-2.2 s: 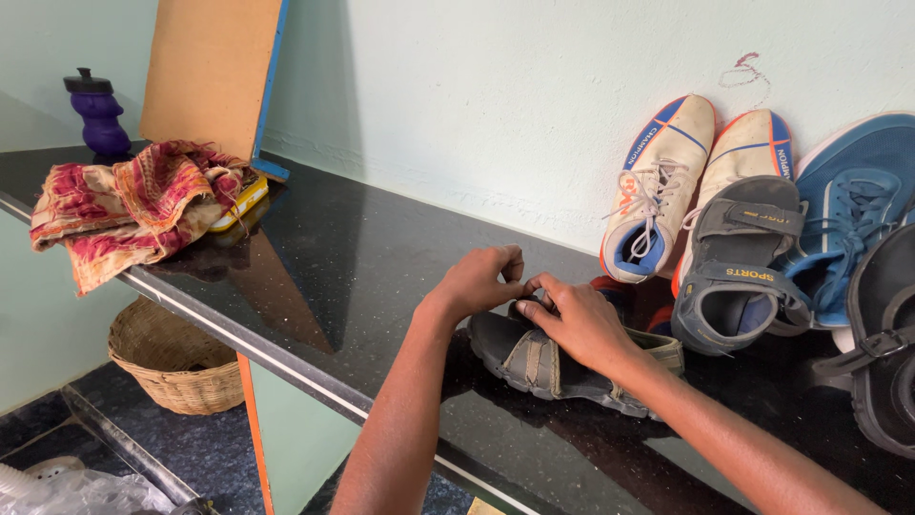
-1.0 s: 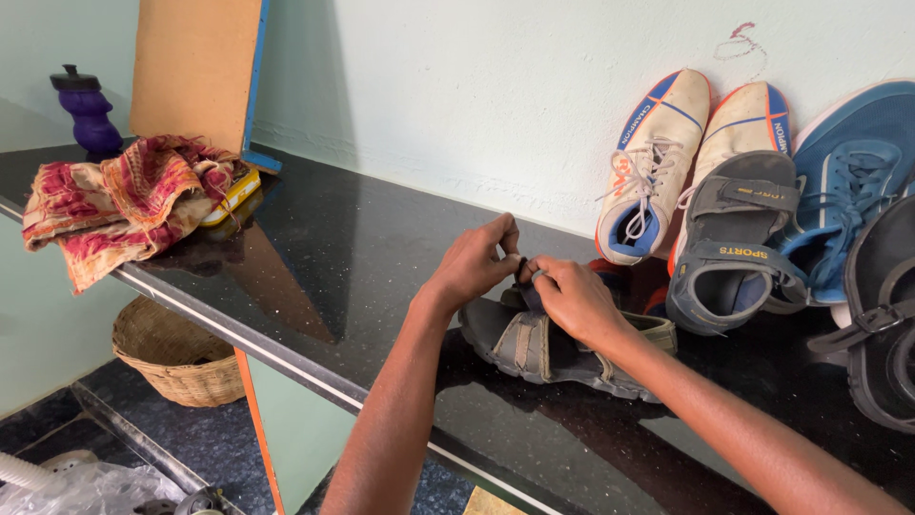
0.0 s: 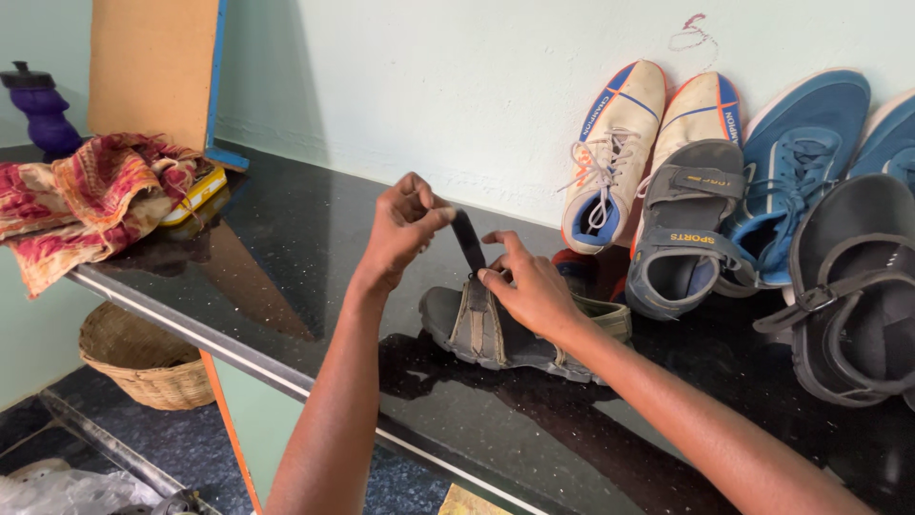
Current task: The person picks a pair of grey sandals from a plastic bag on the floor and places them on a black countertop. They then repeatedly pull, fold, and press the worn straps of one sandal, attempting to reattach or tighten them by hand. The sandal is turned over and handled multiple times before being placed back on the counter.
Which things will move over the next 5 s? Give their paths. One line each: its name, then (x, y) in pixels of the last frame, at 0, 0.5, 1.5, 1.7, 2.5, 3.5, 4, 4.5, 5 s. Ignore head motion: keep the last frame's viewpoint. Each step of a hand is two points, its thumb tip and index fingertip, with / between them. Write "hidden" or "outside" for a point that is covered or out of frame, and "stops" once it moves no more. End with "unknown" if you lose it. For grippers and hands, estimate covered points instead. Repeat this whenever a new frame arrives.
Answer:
grey sandal with tan straps: (523, 335) (527, 335) (533, 339) (532, 328) (547, 342) (532, 335) (522, 337) (521, 340) (513, 329)
left hand: (447, 213)/(426, 210) (498, 294)/(478, 279) (506, 302)/(486, 269) (498, 289)/(503, 259) (565, 322)/(573, 285) (553, 292)/(555, 263) (537, 306)/(549, 265) (538, 287)/(547, 270) (481, 295)/(488, 275)
right hand: (484, 273)/(488, 245) (497, 276)/(489, 268) (558, 323)/(511, 307) (578, 316)/(538, 304) (668, 224)/(646, 213) (618, 263)/(607, 245) (565, 335)/(552, 311) (569, 315)/(571, 294) (583, 308)/(588, 298)

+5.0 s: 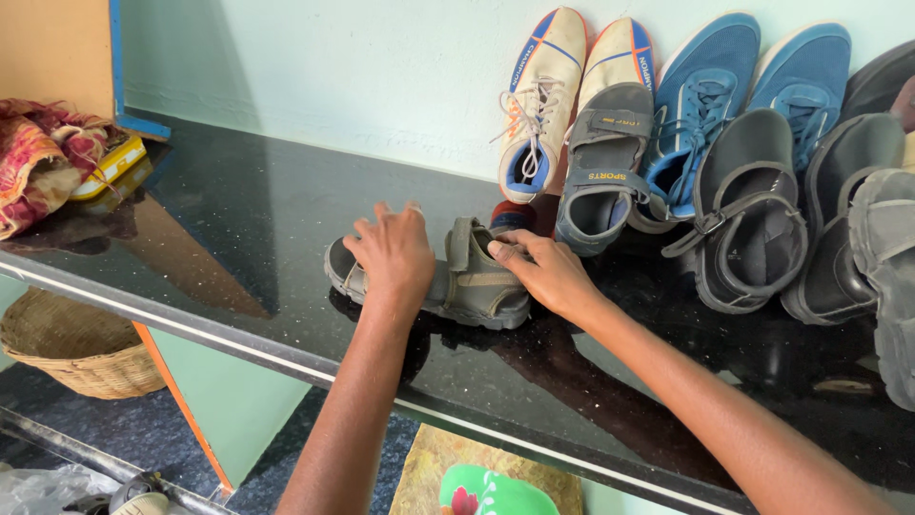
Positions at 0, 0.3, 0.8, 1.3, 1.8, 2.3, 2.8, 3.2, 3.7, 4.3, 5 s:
grey sandal with tan straps: (436, 275) (446, 260) (461, 205) (470, 192) (479, 190) (478, 194) (473, 194) stops
left hand: (404, 246)/(411, 226) (428, 205)/(436, 200) (429, 190)/(412, 131) (444, 185)/(390, 143) (449, 179)/(404, 126) (456, 182)/(411, 126) (461, 190)/(405, 131) (458, 188)/(401, 127) (455, 189)/(397, 129) (451, 193)/(394, 136) (453, 199)/(387, 136)
right hand: (495, 247)/(504, 242) (493, 251)/(490, 243) (524, 219)/(515, 206) (535, 213)/(531, 204) (526, 231)/(523, 218) (526, 235)/(520, 224) (520, 234)/(515, 216) (515, 234)/(518, 225) (513, 235)/(517, 227) (510, 235)/(518, 230) (516, 242)/(524, 241)

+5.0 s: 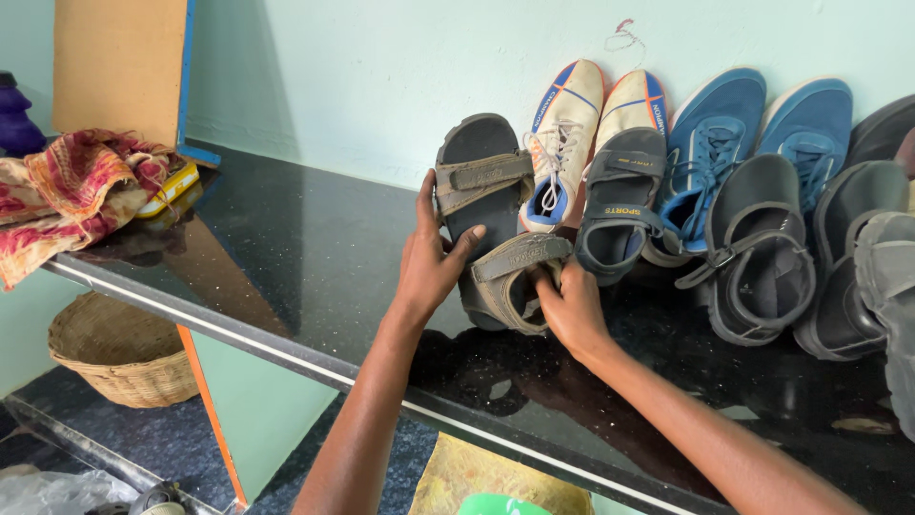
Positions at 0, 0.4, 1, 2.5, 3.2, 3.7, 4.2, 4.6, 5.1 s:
grey sandal with tan straps: (495, 223) (494, 224) (482, 187) (471, 156) (464, 149) stops
left hand: (480, 229)/(423, 171) (478, 226)/(427, 174) (438, 209)/(428, 190) (470, 232)/(449, 179) (471, 254)/(463, 199) stops
right hand: (537, 271)/(545, 270) (532, 279)/(527, 268) (477, 253)/(491, 239) (466, 199)/(487, 198) (464, 193)/(484, 184) (449, 198)/(475, 178) (446, 199)/(479, 170) (451, 195)/(492, 157) (452, 196)/(481, 198)

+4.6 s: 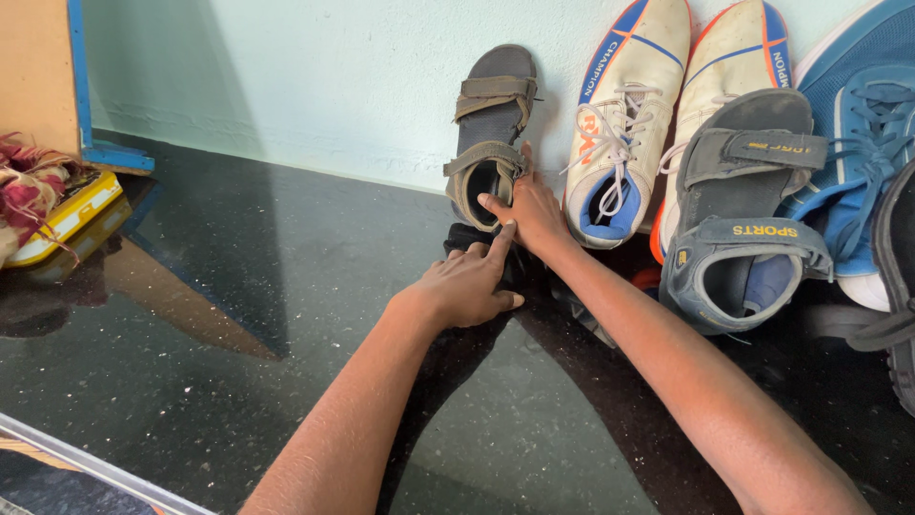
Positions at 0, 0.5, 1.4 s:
right hand: (478, 200)/(532, 143) (480, 202)/(516, 201) (481, 207)/(520, 214)

